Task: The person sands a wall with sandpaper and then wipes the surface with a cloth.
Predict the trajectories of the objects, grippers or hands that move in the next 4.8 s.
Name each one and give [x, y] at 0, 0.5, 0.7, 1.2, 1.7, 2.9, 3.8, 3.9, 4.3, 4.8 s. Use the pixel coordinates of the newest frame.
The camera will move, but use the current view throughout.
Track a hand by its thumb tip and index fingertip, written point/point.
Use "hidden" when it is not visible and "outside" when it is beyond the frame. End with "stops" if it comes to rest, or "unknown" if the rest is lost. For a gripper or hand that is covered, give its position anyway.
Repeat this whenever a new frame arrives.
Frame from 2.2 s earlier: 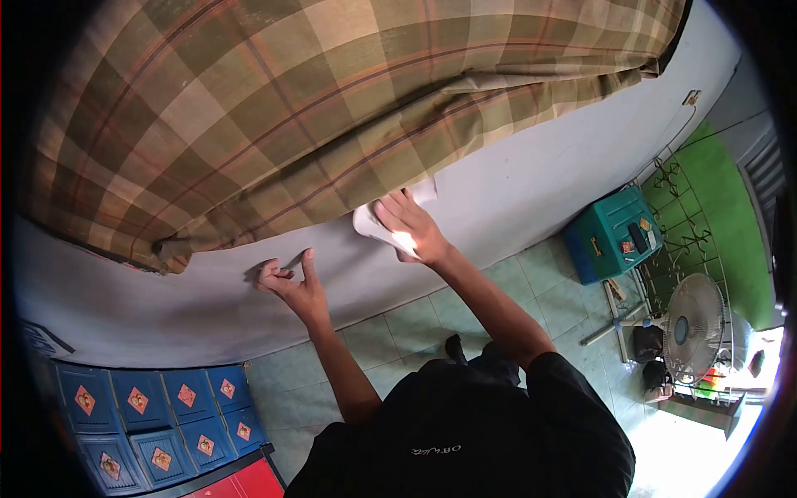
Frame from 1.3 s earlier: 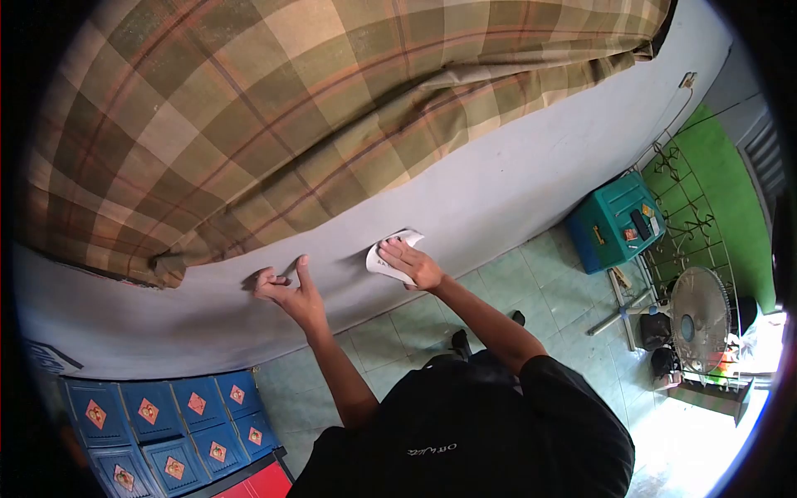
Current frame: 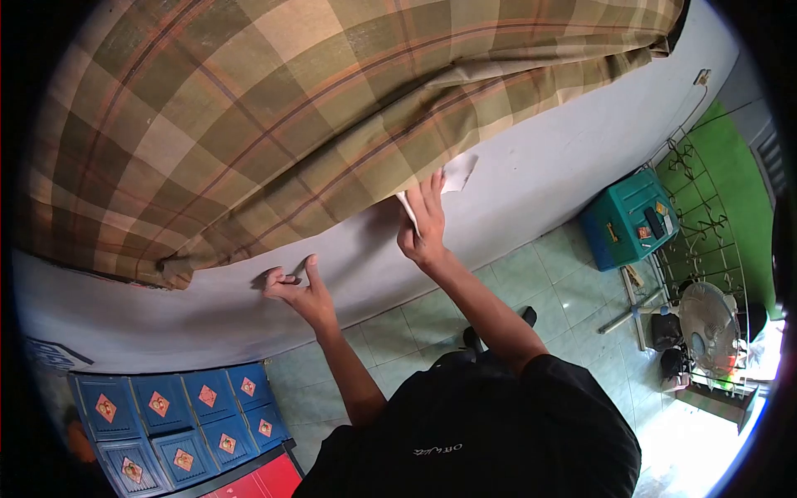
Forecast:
maroon sandpaper sheet with white backing: [431, 189] [417, 213] [416, 235] [435, 214] [458, 194] [437, 237] [518, 134] [505, 162] [517, 137] [513, 139]
left hand: [314, 254]/[283, 268] [313, 254]/[283, 268] [314, 253]/[284, 267] [313, 254]/[283, 268] [313, 253]/[283, 267] [313, 254]/[283, 268] [373, 268]/[331, 256] [395, 258]/[348, 244] [445, 243]/[400, 233] [447, 222]/[384, 222]
right hand: [394, 212]/[409, 171] [402, 229]/[408, 200] [413, 243]/[418, 218] [434, 229]/[434, 195] [449, 210]/[455, 179] [435, 250]/[435, 222] [487, 160]/[502, 112] [491, 179]/[500, 144] [504, 156]/[508, 109] [505, 160]/[506, 117]

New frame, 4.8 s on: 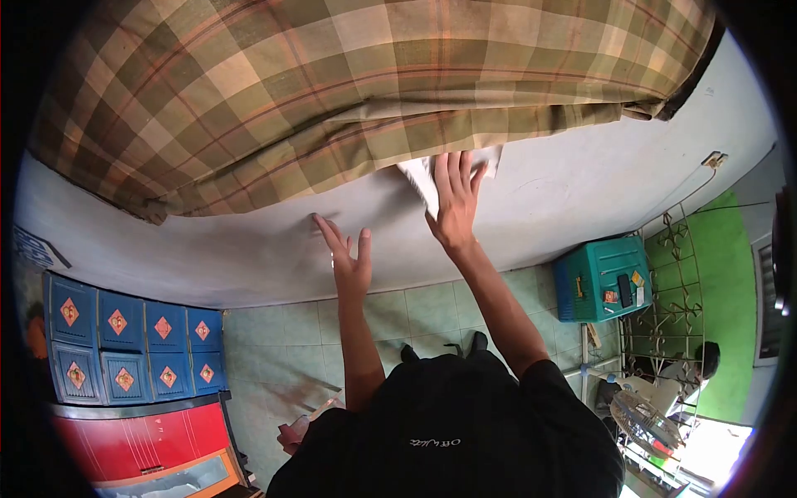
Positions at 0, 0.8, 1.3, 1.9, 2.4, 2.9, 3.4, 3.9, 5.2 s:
maroon sandpaper sheet with white backing: [445, 171] [453, 212] [457, 204] [459, 221] [453, 227] [447, 222] [453, 215] [455, 201] [453, 210]
right hand: [434, 188]/[442, 149] [448, 226]/[453, 194] [450, 224]/[458, 191] [451, 232]/[458, 206] [448, 235]/[452, 211] [441, 232]/[447, 206] [445, 231]/[450, 201] [447, 216]/[456, 188] [447, 218]/[450, 194]

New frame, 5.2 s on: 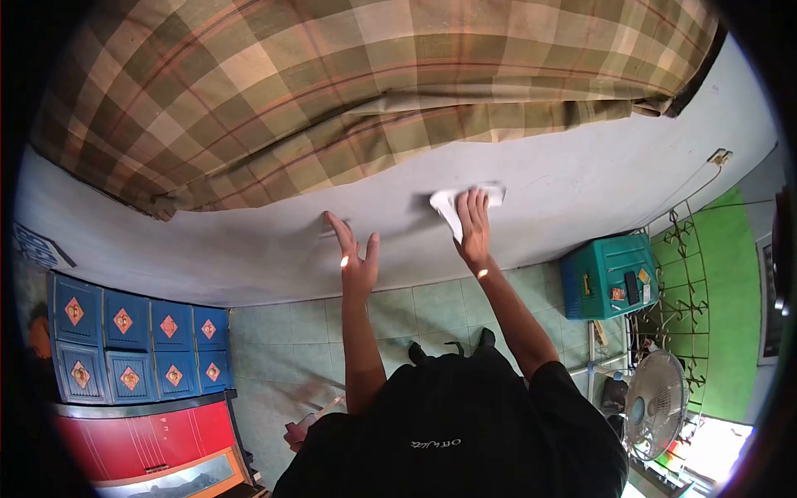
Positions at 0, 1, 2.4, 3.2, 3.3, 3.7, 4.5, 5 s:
maroon sandpaper sheet with white backing: [464, 205] [454, 232] [443, 210] [453, 224] [455, 202] [457, 230] [460, 176] [447, 166]
right hand: [459, 214]/[462, 190] [455, 239]/[450, 217] [443, 213]/[443, 189] [447, 232]/[456, 209] [444, 209]/[457, 183] [449, 235]/[456, 213] [447, 192]/[465, 162] [439, 175]/[445, 138]

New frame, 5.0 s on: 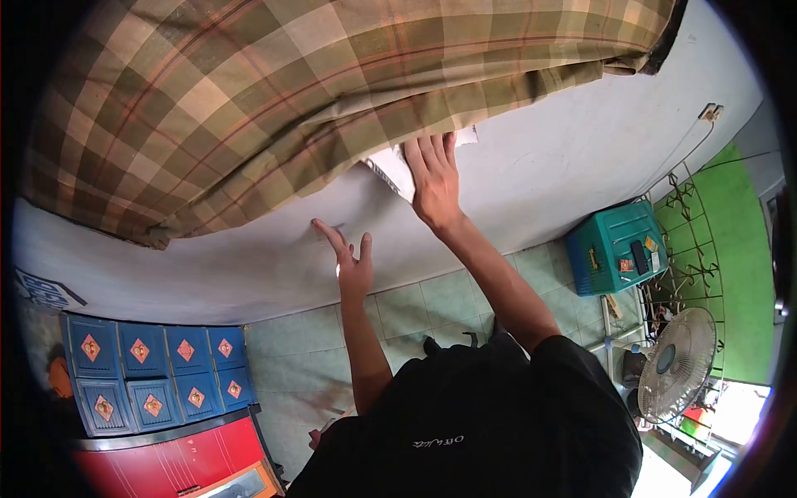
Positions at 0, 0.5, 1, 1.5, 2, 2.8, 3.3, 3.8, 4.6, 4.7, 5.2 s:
maroon sandpaper sheet with white backing: [417, 158] [393, 170] [405, 166] [417, 166] [461, 163] [459, 224] [464, 232] [458, 232] [443, 208] [444, 202] [453, 212]
right hand: [411, 169]/[410, 131] [398, 182]/[392, 143] [395, 182]/[403, 139] [413, 185]/[419, 148] [438, 193]/[459, 151] [462, 228]/[453, 209] [473, 239]/[455, 221] [464, 235]/[449, 222] [445, 218]/[443, 197] [443, 211]/[443, 189] [446, 220]/[453, 201]

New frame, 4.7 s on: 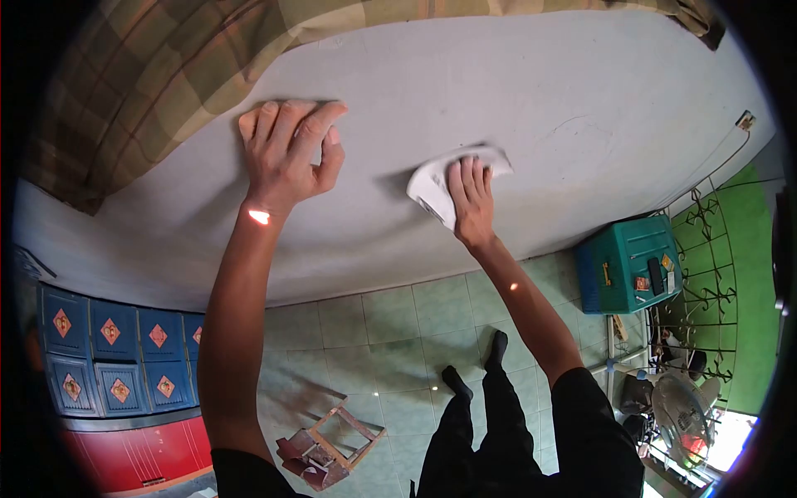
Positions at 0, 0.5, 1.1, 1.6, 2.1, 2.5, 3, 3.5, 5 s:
maroon sandpaper sheet with white backing: [453, 179] [463, 198] [473, 227] [468, 232] [464, 239] [462, 239] [457, 246] [451, 247] [452, 237]
left hand: [328, 123]/[342, 102] [332, 127]/[342, 108] [326, 130]/[333, 110] [324, 130]/[334, 114] [325, 133]/[335, 116] [325, 131]/[334, 115] [326, 128]/[334, 113] [324, 128]/[332, 116] [325, 130]/[333, 123]
right hand: [451, 192]/[453, 162] [452, 208]/[465, 182] [490, 211]/[474, 205] [490, 199]/[470, 194] [485, 212]/[472, 204] [476, 222]/[466, 215] [468, 234]/[460, 226] [463, 231]/[456, 222] [463, 228]/[453, 218]

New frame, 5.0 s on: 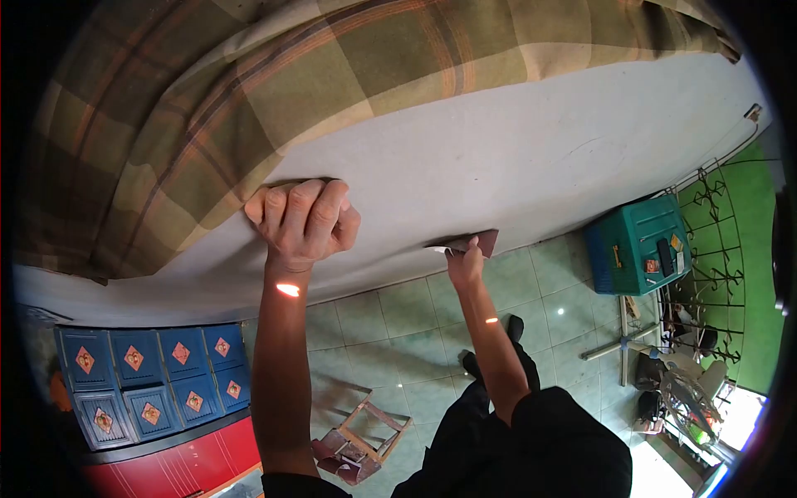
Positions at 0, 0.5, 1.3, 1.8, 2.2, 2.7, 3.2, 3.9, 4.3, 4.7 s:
maroon sandpaper sheet with white backing: [466, 243] [472, 239] [469, 235] [462, 240] [445, 243] [396, 266] [392, 272] [400, 271] [385, 274] [381, 272]
left hand: [336, 190]/[343, 182] [331, 190]/[343, 182] [332, 194]/[339, 184] [331, 191]/[339, 187] [335, 202]/[343, 185] [172, 276]/[167, 263] [272, 274]/[276, 269] stops
right hand: [476, 234]/[466, 223] [479, 226]/[467, 222] [477, 221]/[467, 214] [470, 226]/[461, 215] [455, 231]/[441, 221] [400, 260]/[392, 252] [394, 266]/[388, 256] [403, 261]/[398, 254] [392, 264]/[383, 255] [382, 264]/[378, 257]

